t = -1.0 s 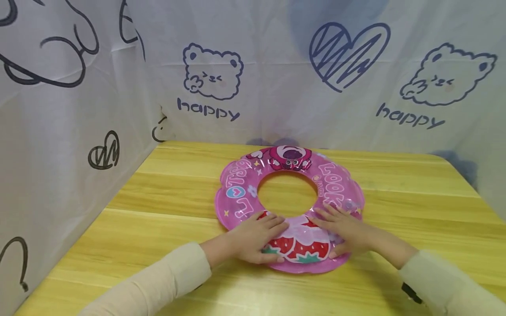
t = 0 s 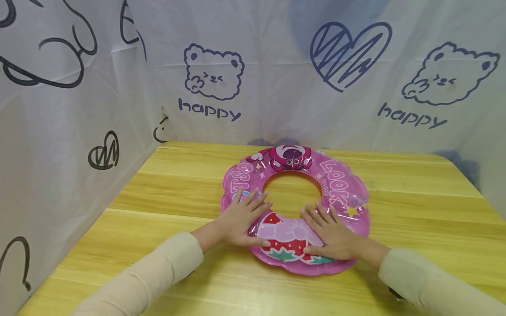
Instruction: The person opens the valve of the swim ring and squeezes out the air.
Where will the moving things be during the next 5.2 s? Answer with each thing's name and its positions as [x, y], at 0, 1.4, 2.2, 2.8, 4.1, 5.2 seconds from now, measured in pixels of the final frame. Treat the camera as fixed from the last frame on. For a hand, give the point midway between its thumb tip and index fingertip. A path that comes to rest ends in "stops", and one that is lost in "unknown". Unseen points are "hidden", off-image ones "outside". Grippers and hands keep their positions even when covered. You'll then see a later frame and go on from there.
left hand: [270, 218] [289, 231] [288, 235] unknown

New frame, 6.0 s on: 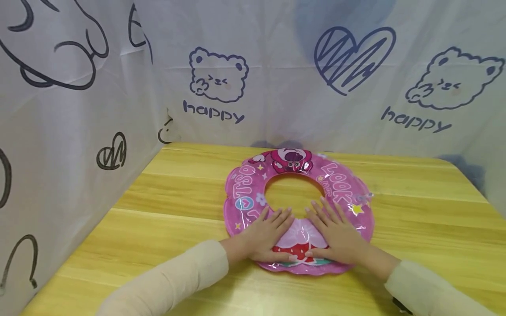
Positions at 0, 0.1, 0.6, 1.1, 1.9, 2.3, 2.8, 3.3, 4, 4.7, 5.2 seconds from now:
left hand: [291, 232] [292, 231] [290, 235] [274, 206] [275, 215] unknown
right hand: [302, 226] [304, 226] [323, 223] [324, 219] [292, 228] unknown

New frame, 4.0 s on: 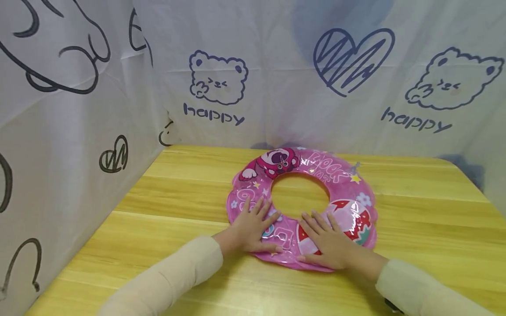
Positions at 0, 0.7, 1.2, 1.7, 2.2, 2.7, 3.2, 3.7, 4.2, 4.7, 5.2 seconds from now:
left hand: [278, 226] [290, 233] stops

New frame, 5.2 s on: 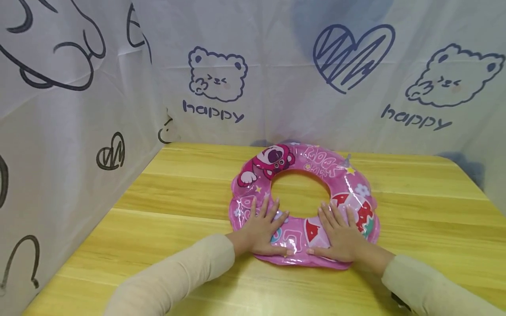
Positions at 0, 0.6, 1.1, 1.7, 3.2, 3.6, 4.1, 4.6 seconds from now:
right hand: [309, 225] [309, 223] [309, 222] [313, 214] [332, 190] [331, 192] [331, 193] [333, 187]

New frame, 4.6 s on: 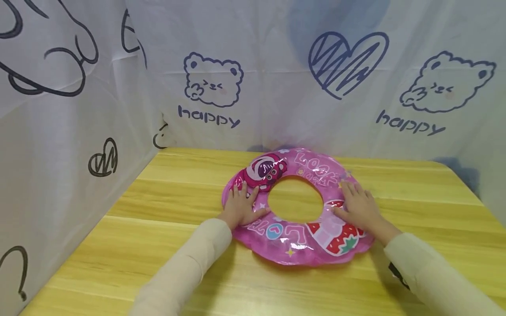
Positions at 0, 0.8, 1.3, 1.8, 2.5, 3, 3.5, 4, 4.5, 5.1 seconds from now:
pink inflatable swim ring: [297, 206] [301, 211] [305, 217] stops
left hand: [261, 196] [264, 203] [269, 215] [288, 241] [285, 245] [281, 244] [281, 242] unknown
right hand: [329, 192] [292, 215] [289, 237] [293, 244] [293, 245] [299, 250] [302, 244] [302, 245] [318, 237] [319, 237]

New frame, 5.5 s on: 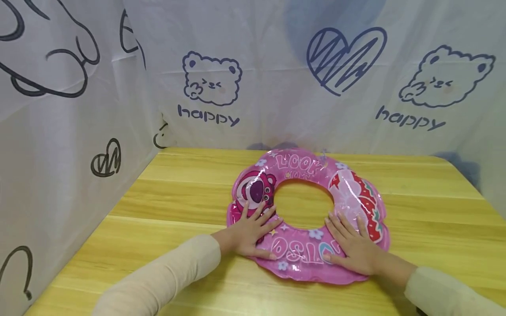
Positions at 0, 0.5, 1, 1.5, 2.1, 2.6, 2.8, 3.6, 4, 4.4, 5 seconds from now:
right hand: [319, 233] [321, 231] [322, 226] [334, 205] [337, 191] [333, 194] [333, 195] [332, 194] [329, 193] [310, 210] [298, 231]

